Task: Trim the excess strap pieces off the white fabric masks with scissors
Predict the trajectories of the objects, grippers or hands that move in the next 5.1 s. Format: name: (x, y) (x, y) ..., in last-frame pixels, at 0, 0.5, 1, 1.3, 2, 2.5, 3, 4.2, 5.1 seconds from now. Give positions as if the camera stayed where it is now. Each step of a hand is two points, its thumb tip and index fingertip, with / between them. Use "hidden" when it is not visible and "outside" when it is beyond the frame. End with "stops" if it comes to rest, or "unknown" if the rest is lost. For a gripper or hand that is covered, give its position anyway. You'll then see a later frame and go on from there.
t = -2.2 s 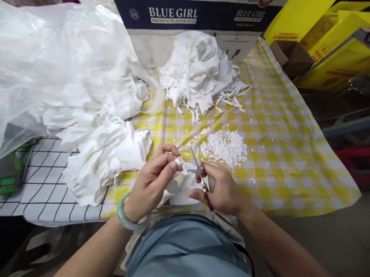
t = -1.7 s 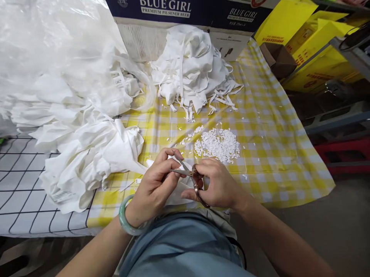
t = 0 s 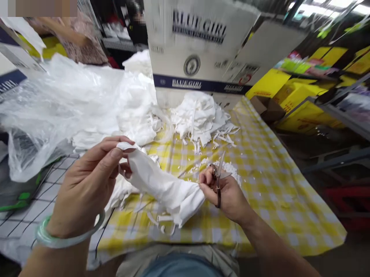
metal scissors: (218, 178) (247, 58) (165, 195) (188, 191) (190, 165) (205, 190) (209, 194) stops
white fabric mask: (165, 189) (207, 98) hidden hidden hidden hidden hidden hidden hidden
white fabric mask: hidden (144, 172) (143, 176) (141, 183) (166, 182) (182, 196) (179, 183) (183, 181) (177, 196)
left hand: (121, 148)/(129, 149) (186, 81)/(187, 83) (149, 194)/(151, 204) (158, 196)/(165, 200) (161, 198)/(170, 200) (184, 173)/(188, 182) (200, 179)/(202, 191) (204, 182)/(206, 194) (158, 167)/(164, 167)
right hand: (202, 185)/(213, 184) (231, 70)/(237, 79) (166, 204)/(167, 198) (167, 203)/(173, 195) (177, 173)/(185, 170) (188, 198)/(195, 193) (200, 204)/(214, 203) (203, 200)/(218, 204) (198, 196)/(204, 194)

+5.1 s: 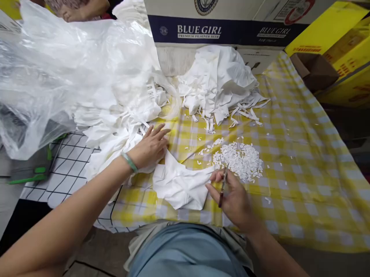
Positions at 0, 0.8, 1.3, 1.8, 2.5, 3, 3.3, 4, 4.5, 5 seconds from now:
metal scissors: (223, 185) (188, 149) (193, 160) (187, 151) (207, 176) (212, 185) (212, 185) (214, 186) (228, 193) (215, 195)
white fabric mask: (182, 185) (173, 185) (166, 189) (169, 187) (181, 193) (171, 175) (172, 175) (174, 174) (184, 175) (178, 189)
left hand: (162, 147)/(169, 147) (160, 174)/(164, 180) (157, 182)/(161, 187) (156, 186)/(159, 184) (176, 168)/(185, 179) (198, 176)/(205, 184) (199, 177)/(207, 186) (202, 177)/(208, 187) (219, 180)/(224, 191) (153, 195)/(151, 197)
right hand: (208, 184)/(215, 182) (173, 159)/(175, 153) (173, 179)/(167, 168) (173, 170)/(176, 166) (187, 184)/(202, 182) (202, 199)/(220, 198) (202, 199)/(220, 199) (202, 198)/(222, 201) (218, 198)/(238, 210) (206, 200)/(211, 185)

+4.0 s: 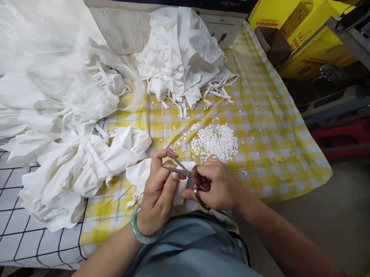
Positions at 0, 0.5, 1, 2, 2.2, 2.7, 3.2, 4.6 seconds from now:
metal scissors: (193, 176) (208, 178) (196, 184) (187, 107) (192, 140) (145, 138) (196, 194) (148, 151)
white fabric mask: (140, 176) (155, 174) (154, 190) hidden hidden hidden hidden hidden
white fabric mask: (128, 147) (128, 147) (128, 147) (128, 147) (128, 147) (127, 152) (159, 176) (167, 189)
left hand: (176, 172)/(184, 181) (196, 169)/(203, 178) (119, 207)/(118, 211) (198, 110)/(203, 106) (189, 142)/(193, 130) (95, 176)/(105, 153) (51, 171)/(63, 178) (114, 184)/(123, 181)
right hand: (181, 192)/(203, 188) (199, 186)/(219, 192) (188, 191)/(191, 174) (187, 129)/(184, 122) (185, 147)/(184, 144) (147, 149)/(147, 140) (185, 199)/(191, 189) (133, 168)/(145, 152)

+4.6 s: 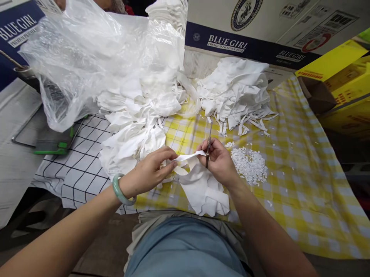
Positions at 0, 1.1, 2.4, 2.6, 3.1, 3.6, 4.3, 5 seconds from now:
metal scissors: (208, 148) (204, 141) (226, 165) (225, 176) (227, 178) (226, 177) (239, 182) (257, 173)
white fabric mask: (202, 185) (203, 181) (210, 187) (211, 190) (214, 192) (214, 192) (200, 175) (203, 186)
left hand: (181, 162)/(180, 164) (188, 155)/(192, 168) (211, 154)/(215, 164) (217, 160)/(221, 172) (221, 165)/(223, 177) (221, 166)/(225, 178) (239, 169)/(240, 180) (194, 151)/(199, 158)
right hand: (195, 156)/(204, 148) (189, 150)/(194, 146) (208, 170)/(214, 165) (214, 186)/(229, 180) (216, 187)/(234, 190) (216, 186)/(232, 188) (231, 185)/(248, 196) (232, 175)/(238, 184)

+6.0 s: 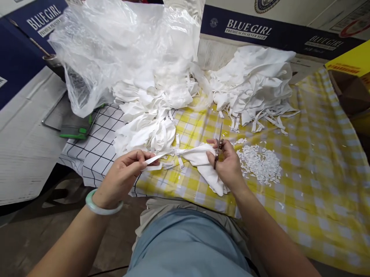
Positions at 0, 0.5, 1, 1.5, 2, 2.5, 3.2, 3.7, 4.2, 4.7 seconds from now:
metal scissors: (218, 150) (207, 145) (206, 137) (206, 160) (228, 167) (228, 175) (228, 174) (241, 177) (248, 186) outside
white fabric mask: (203, 163) (199, 164) (200, 161) (203, 163) (216, 169) (224, 173) (225, 172) (234, 173) (232, 176) (271, 93)
left hand: (148, 161)/(141, 169) (174, 147)/(178, 151) (178, 153)/(176, 157) (200, 160)/(204, 170) (215, 154)/(221, 165) (221, 161)/(224, 171) (223, 163)/(225, 174) (241, 164)/(241, 175) (231, 161)/(231, 171) (297, 22)/(283, 43)
right hand: (207, 151)/(212, 147) (200, 149)/(203, 143) (198, 146)/(203, 139) (198, 165)/(204, 159) (216, 175)/(226, 173) (218, 186)/(236, 188) (218, 184)/(237, 188) (232, 183)/(250, 195) (230, 188)/(242, 176) (298, 65)/(322, 58)

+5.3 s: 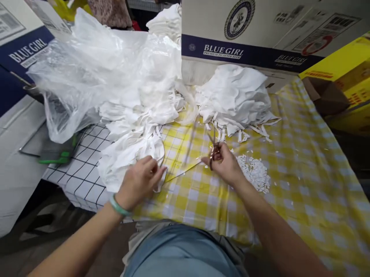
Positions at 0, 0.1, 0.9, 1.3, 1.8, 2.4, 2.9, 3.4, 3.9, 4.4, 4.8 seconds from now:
metal scissors: (214, 148) (205, 155) (193, 200) (191, 144) (188, 148) (217, 196) (220, 199) (221, 198) (247, 202) (258, 201) (234, 191)
white fabric mask: (128, 158) (128, 158) (132, 177) (152, 178) (171, 188) (179, 179) (183, 179) (186, 179) (207, 180) (211, 194) (189, 185)
left hand: (164, 168)/(154, 174) (163, 175)/(154, 181) (177, 185)/(181, 186) (151, 166)/(155, 174) (165, 179)/(176, 189) (207, 182)/(207, 197) (209, 184)/(212, 200) (213, 187)/(216, 200) (246, 184)/(241, 198) (201, 170)/(209, 173) (186, 153)/(188, 156)
right hand: (202, 160)/(213, 154) (194, 165)/(205, 158) (178, 206)/(192, 198) (166, 167)/(178, 155) (170, 163)/(179, 158) (207, 210)/(227, 209) (211, 209)/(229, 211) (212, 208)/(232, 213) (236, 204)/(253, 219) (234, 203)/(244, 206) (213, 193)/(225, 189)

